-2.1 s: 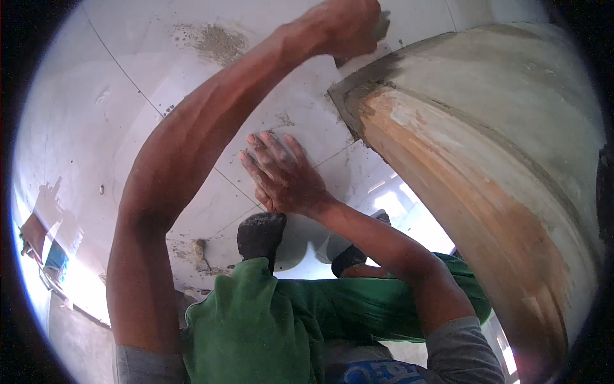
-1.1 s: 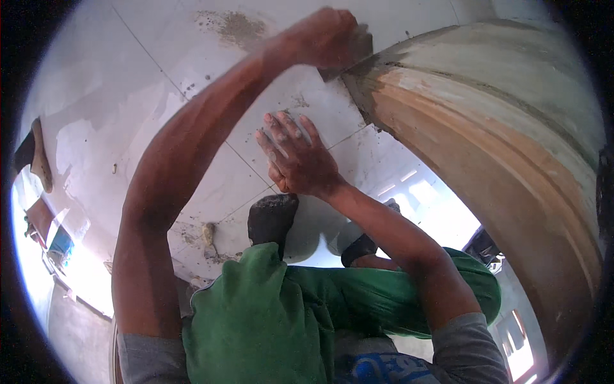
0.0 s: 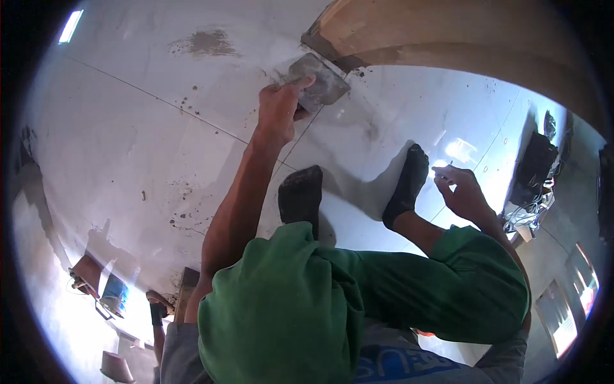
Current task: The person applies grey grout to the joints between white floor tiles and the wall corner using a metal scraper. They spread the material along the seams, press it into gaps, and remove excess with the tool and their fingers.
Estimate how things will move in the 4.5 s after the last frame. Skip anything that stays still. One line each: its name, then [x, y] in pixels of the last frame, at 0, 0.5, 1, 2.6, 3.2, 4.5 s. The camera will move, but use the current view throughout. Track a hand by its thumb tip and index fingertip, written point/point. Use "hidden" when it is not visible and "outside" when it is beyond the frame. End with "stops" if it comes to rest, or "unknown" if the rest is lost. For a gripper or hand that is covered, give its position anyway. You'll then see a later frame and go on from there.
flat metal scraper: [319, 82] [308, 84] [316, 83] [329, 74] [315, 66] [330, 77]
left hand: [310, 83]/[308, 80] [307, 86]/[302, 81] [314, 77]/[314, 76] [321, 71]/[321, 84] [305, 67]/[305, 82] [325, 82]/[326, 90]
right hand: [441, 177]/[438, 168] [448, 185]/[444, 177] [453, 189]/[449, 182] [449, 177]/[445, 168] stops

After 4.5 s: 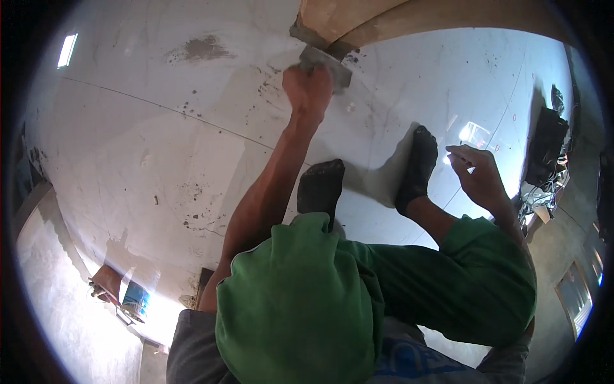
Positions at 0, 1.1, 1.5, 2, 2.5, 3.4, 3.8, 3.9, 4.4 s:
flat metal scraper: [326, 67] [345, 99] [377, 101] [394, 81] [403, 60] [364, 39] [358, 46] [364, 39] [383, 24]
left hand: [321, 73]/[324, 81] [343, 99]/[348, 101] [377, 94]/[382, 115] [331, 107]/[332, 102] [315, 114]/[317, 112] [320, 113]/[320, 109] [323, 111]/[323, 108] stops
right hand: [457, 157]/[452, 149] [450, 163]/[445, 157] [377, 144]/[385, 121] [394, 86]/[387, 92] [400, 63]/[392, 74] [364, 34]/[357, 47] [360, 40]/[355, 49] [367, 32]/[359, 37] [385, 21]/[378, 24]

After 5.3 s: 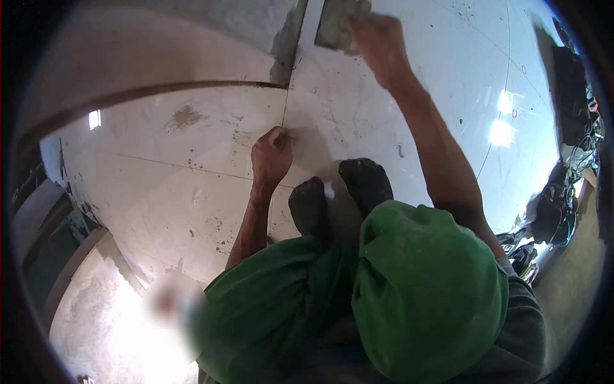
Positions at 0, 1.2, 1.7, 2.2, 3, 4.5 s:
flat metal scraper: [341, 24] [303, 82] [312, 73] [314, 71] [313, 74] [291, 96]
left hand: [289, 136]/[288, 135] [268, 153]/[272, 176] [269, 152]/[272, 175] [267, 153]/[272, 174] [269, 151]/[272, 174] [270, 149]/[272, 171]
right hand: [338, 25]/[338, 38] [304, 70]/[308, 78] [309, 56]/[302, 57] [306, 54]/[304, 56] [305, 54]/[306, 54] [295, 86]/[297, 101]

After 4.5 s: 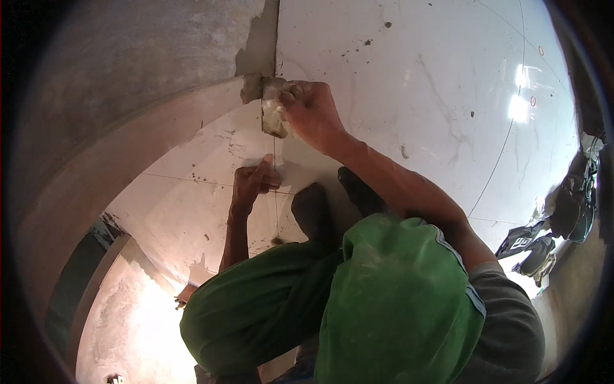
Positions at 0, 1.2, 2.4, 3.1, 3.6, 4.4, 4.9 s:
flat metal scraper: [277, 108] [299, 139] [263, 117] [271, 109] [284, 129] [263, 99] [263, 98]
left hand: [270, 156]/[275, 175] [264, 154]/[278, 162] [260, 158]/[263, 150] [262, 161]/[266, 157] [271, 158]/[282, 153] [272, 151]/[272, 142] [267, 151]/[269, 146]
right hand: [280, 96]/[285, 111] [297, 123]/[301, 133] [257, 93]/[275, 107] [268, 87]/[280, 98] [291, 114]/[294, 123] [261, 115]/[265, 117] [261, 116]/[267, 122]

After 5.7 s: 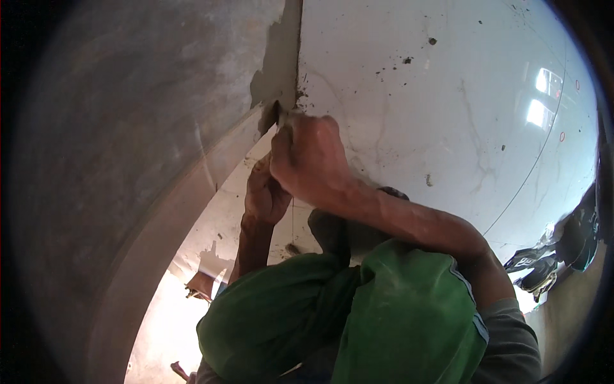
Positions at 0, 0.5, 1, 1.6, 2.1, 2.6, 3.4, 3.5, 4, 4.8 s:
flat metal scraper: [285, 120] [287, 118] [304, 144] [335, 188] [346, 180] [318, 120] [337, 109] [337, 117] [321, 101] [349, 104]
left hand: [269, 161]/[285, 151] [274, 161]/[283, 156] [288, 164]/[303, 158] [308, 162]/[317, 160] [313, 191]/[319, 192] [290, 244]/[297, 230] [274, 298]/[290, 287] [290, 254]/[294, 248] [294, 232]/[300, 230] [293, 225]/[299, 221]
right hand: [281, 138]/[286, 145] [284, 131]/[291, 140] [313, 146]/[311, 147] [332, 175]/[333, 181] [351, 172]/[349, 172] [314, 106]/[318, 105] [333, 95]/[333, 92] [336, 103]/[336, 100] [319, 88]/[323, 85] [347, 91]/[352, 93]

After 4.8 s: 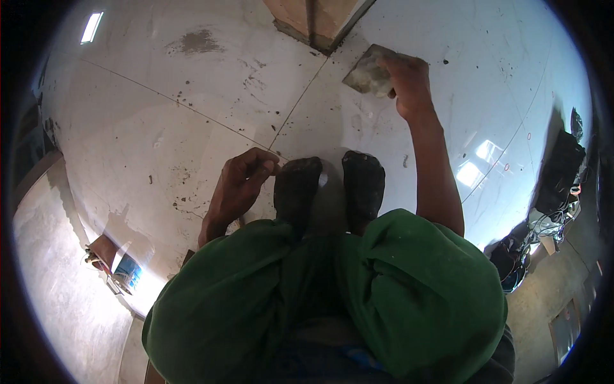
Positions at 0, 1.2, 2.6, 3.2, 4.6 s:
flat metal scraper: [372, 72] [373, 36] [325, 63] [323, 63] [299, 42]
left hand: [273, 164]/[278, 163] [280, 191]/[292, 178] [273, 170]/[276, 171] [282, 145]/[282, 150] [295, 43]/[305, 56]
right hand: [379, 61]/[377, 66] [386, 53]/[384, 46] [338, 89]/[336, 79] [330, 92]/[332, 82] [405, 114]/[409, 117]

